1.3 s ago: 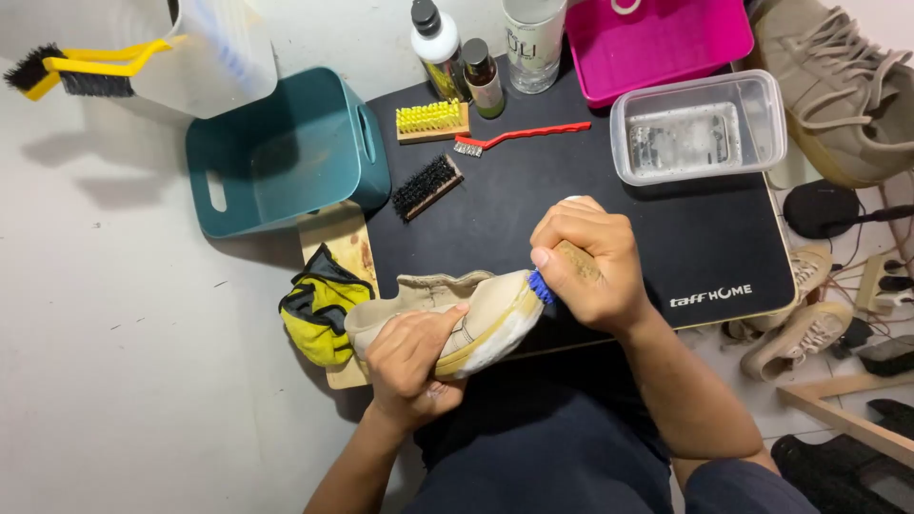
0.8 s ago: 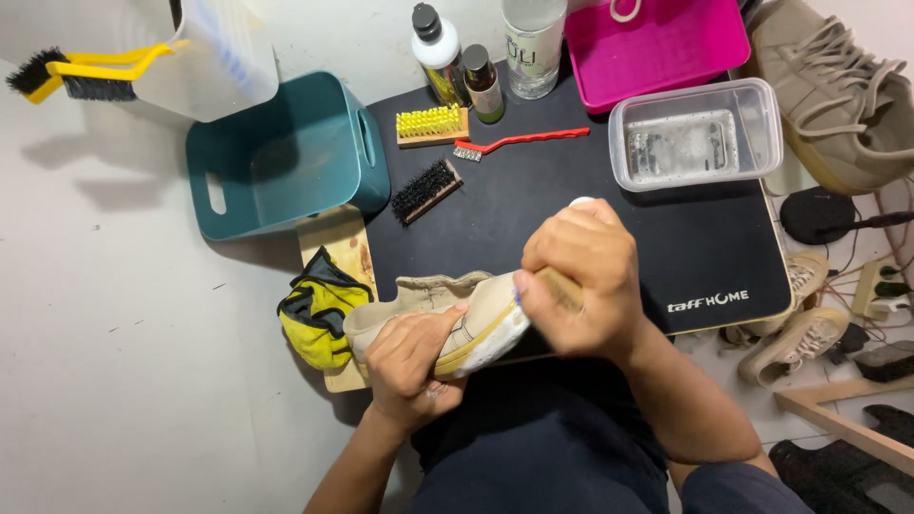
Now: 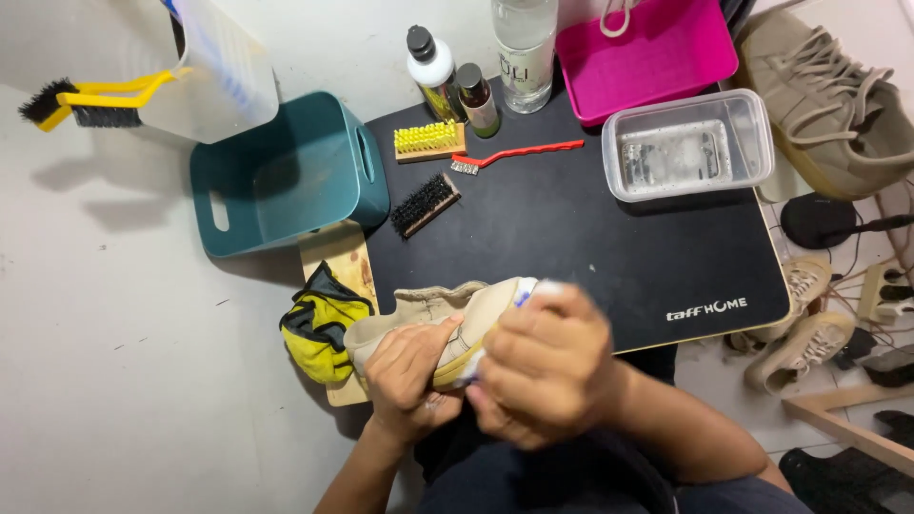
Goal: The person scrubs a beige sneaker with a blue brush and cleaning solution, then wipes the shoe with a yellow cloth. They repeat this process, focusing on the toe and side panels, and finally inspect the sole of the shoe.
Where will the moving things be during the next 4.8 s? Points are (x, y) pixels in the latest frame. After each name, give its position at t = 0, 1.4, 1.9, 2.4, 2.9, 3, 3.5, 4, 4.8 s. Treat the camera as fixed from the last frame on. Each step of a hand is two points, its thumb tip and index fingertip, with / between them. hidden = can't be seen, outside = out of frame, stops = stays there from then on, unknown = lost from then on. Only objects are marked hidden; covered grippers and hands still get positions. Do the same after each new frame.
wooden brush with blue bristles: (514, 340) hidden (516, 320) (539, 288) (534, 274) (534, 289) (523, 295) (516, 301) (504, 334)
left hand: (455, 370)/(457, 320) (462, 378)/(459, 335) (450, 361)/(462, 314) (444, 365)/(452, 310) (434, 373)/(444, 319) (431, 375)/(439, 321) (435, 359)/(434, 316) (434, 370)/(433, 325) (440, 405)/(451, 320)
right hand: (474, 386)/(499, 373) (451, 386)/(492, 379) (469, 326)/(508, 323) (502, 274)/(520, 278) (511, 255)/(523, 272) (515, 273)/(521, 286) (514, 292)/(518, 295) (497, 298)/(506, 304) (446, 405)/(467, 395)

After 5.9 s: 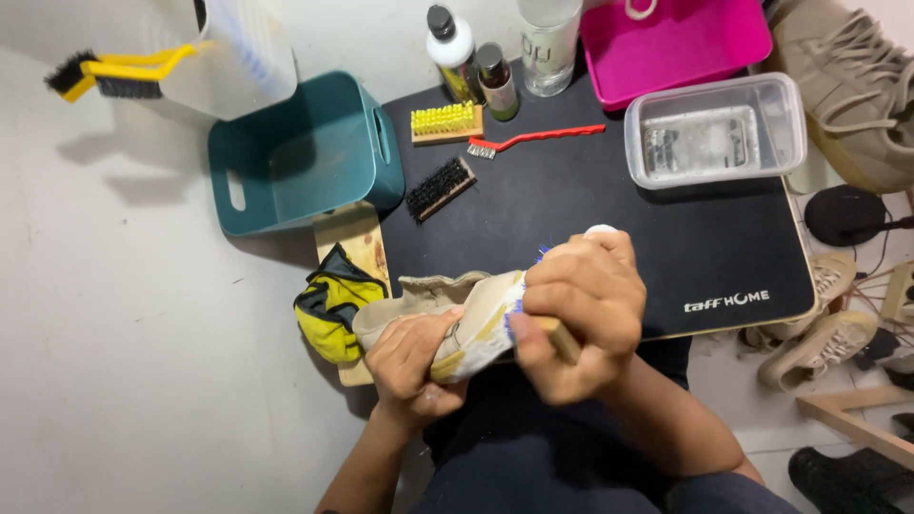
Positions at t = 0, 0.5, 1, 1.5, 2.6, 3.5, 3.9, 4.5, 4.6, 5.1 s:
beige laceless sneaker with gum sole: (448, 324) (466, 313) (473, 313) (474, 312) (478, 314) (473, 323) (474, 320) (476, 311) stops
wooden brush with blue bristles: (546, 314) (584, 258) (587, 262) (562, 312) (587, 261) (534, 323) (516, 331) (670, 245) (677, 259) (705, 275)
left hand: (451, 362)/(458, 316) (508, 322)/(505, 286) (509, 332)/(514, 285) (511, 332)/(514, 283) (513, 323)/(514, 274) (511, 333)/(510, 285) (506, 325)/(511, 282) (506, 365)/(462, 290) (406, 332)/(375, 295) (301, 338)/(296, 329)
right hand: (515, 315)/(530, 314) (549, 246)/(570, 256) (576, 246)/(578, 260) (535, 322)/(544, 313) (592, 258)/(590, 262) (498, 359)/(511, 351) (472, 386)/(484, 380) (659, 269)/(695, 243) (658, 291)/(706, 253) (685, 322)/(790, 311)

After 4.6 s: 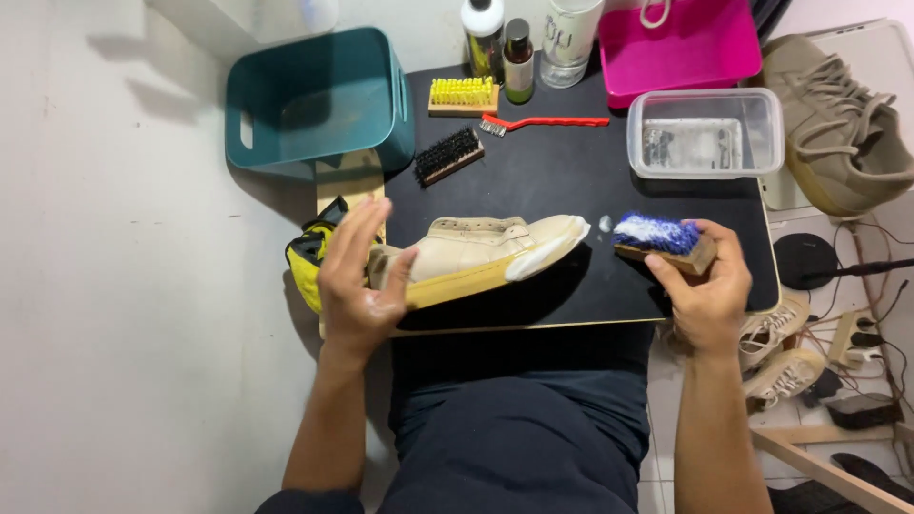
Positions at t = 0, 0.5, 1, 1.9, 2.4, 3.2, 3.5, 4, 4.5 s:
beige laceless sneaker with gum sole: (478, 260) (478, 260) (478, 260) (478, 260) (478, 260) (480, 240) (473, 239) (464, 254) (432, 284)
wooden brush with blue bristles: (663, 241) (684, 257) stops
yellow and grey cloth: (311, 257) (330, 254) (424, 314) (554, 240) (619, 260) (554, 229) (568, 235) (565, 253) (543, 257)
left hand: (414, 249)/(392, 205) (298, 264)/(294, 255) (393, 329)/(378, 326) (616, 237)/(610, 227) (625, 275)/(642, 260) (523, 244)/(517, 210) (531, 268)/(512, 211) (485, 278)/(504, 245) (430, 323)/(440, 285)
right hand: (645, 260)/(691, 227) (672, 270)/(765, 261) (568, 335)/(601, 264) (628, 261)/(609, 214) (618, 293)/(653, 249) (558, 213)/(553, 204) (595, 198)/(573, 204) (581, 211)/(558, 223) (557, 216)/(538, 222)

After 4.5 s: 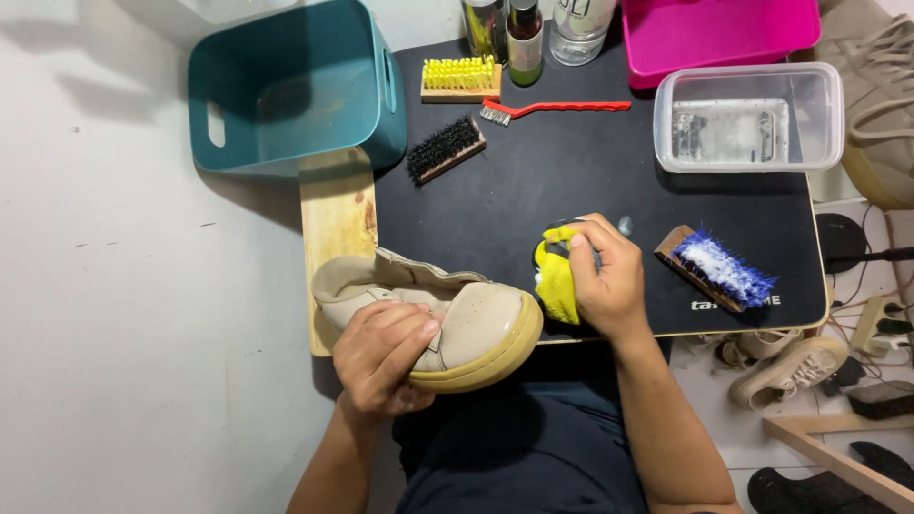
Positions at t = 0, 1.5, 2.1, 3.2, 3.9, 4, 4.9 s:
beige laceless sneaker with gum sole: (431, 324) (467, 290) (406, 290) (457, 290) (348, 355) (350, 352) (466, 258)
yellow and grey cloth: (558, 277) (541, 385) (618, 338) (569, 358) (632, 312) (630, 312) (613, 320)
left hand: (429, 379)/(441, 329) (487, 305)/(518, 279) (423, 319)/(390, 283) (478, 336)/(484, 287) (302, 395)/(288, 383) (300, 396)/(291, 381) (502, 316)/(486, 276)
right hand: (576, 233)/(553, 240) (544, 383)/(534, 371) (660, 297)/(627, 309) (606, 312)/(591, 310) (663, 280)/(644, 269) (660, 282)/(640, 271) (653, 284)/(640, 279)

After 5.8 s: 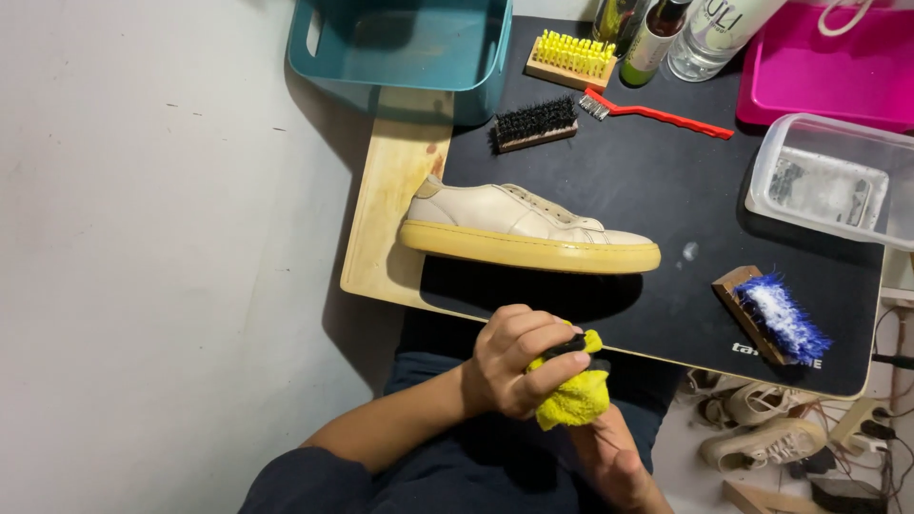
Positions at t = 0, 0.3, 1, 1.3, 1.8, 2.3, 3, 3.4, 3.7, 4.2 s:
beige laceless sneaker with gum sole: (526, 230) (526, 230) (526, 230) (526, 230) (544, 255) (543, 254) (538, 256) (540, 272) (521, 279) (531, 281)
wooden brush with blue bristles: (771, 316) (771, 316) (771, 316) (785, 323) (876, 166) (811, 182) outside outside outside (854, 259)
yellow and grey cloth: (573, 384) (445, 333) (400, 174) stops
left hand: (573, 380)/(583, 356) (464, 365)/(437, 301) (427, 199)/(412, 169) (561, 290)/(561, 211) (564, 281)/(585, 231) (567, 277)/(584, 232) (613, 284)/(617, 226) (614, 305)/(611, 245) (566, 315)/(562, 264) (573, 314)/(588, 266)
right hand: (642, 448)/(553, 381) (602, 440)/(549, 368) (746, 348)/(807, 344) (792, 352)/(844, 343) (905, 194)/outside (813, 197)/(819, 149) outside outside outside outside/(871, 233)

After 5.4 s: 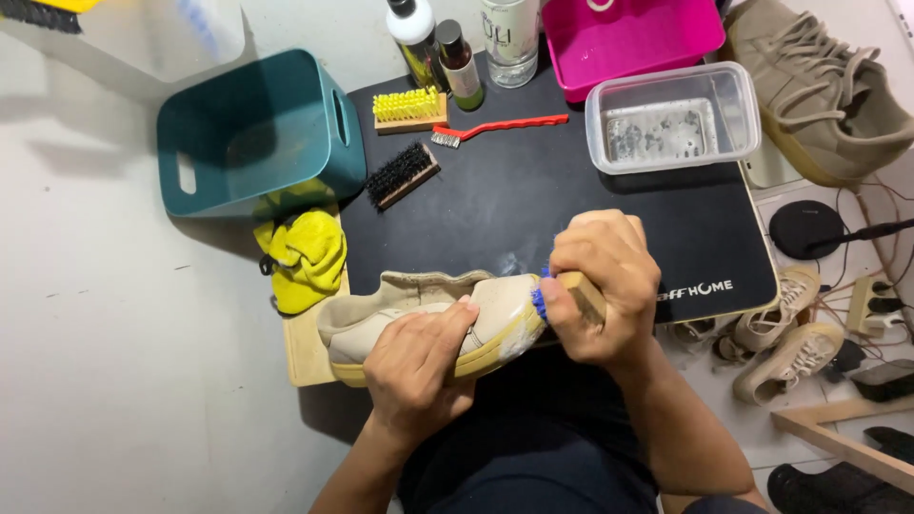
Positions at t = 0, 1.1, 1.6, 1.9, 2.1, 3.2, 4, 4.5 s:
beige laceless sneaker with gum sole: (433, 326) (423, 327) (432, 322) (433, 323) (431, 321) (411, 312) (410, 307) (408, 315)
wooden brush with blue bristles: (568, 293) (542, 341) (569, 297) (527, 355) (562, 281) (498, 337) (490, 329) (530, 267)
left hand: (464, 356)/(474, 308) (451, 359)/(468, 310) (456, 355)/(475, 309) (467, 356)/(479, 304) (458, 348)/(476, 303) (450, 382)/(439, 291) (446, 365)/(440, 281) (436, 347)/(439, 291)
right hand: (546, 278)/(556, 277) (512, 372)/(526, 344) (543, 293)/(555, 285) (486, 379)/(504, 355) (534, 269)/(547, 270) (446, 408)/(465, 373) (448, 410)/(460, 369) (514, 296)/(523, 272)

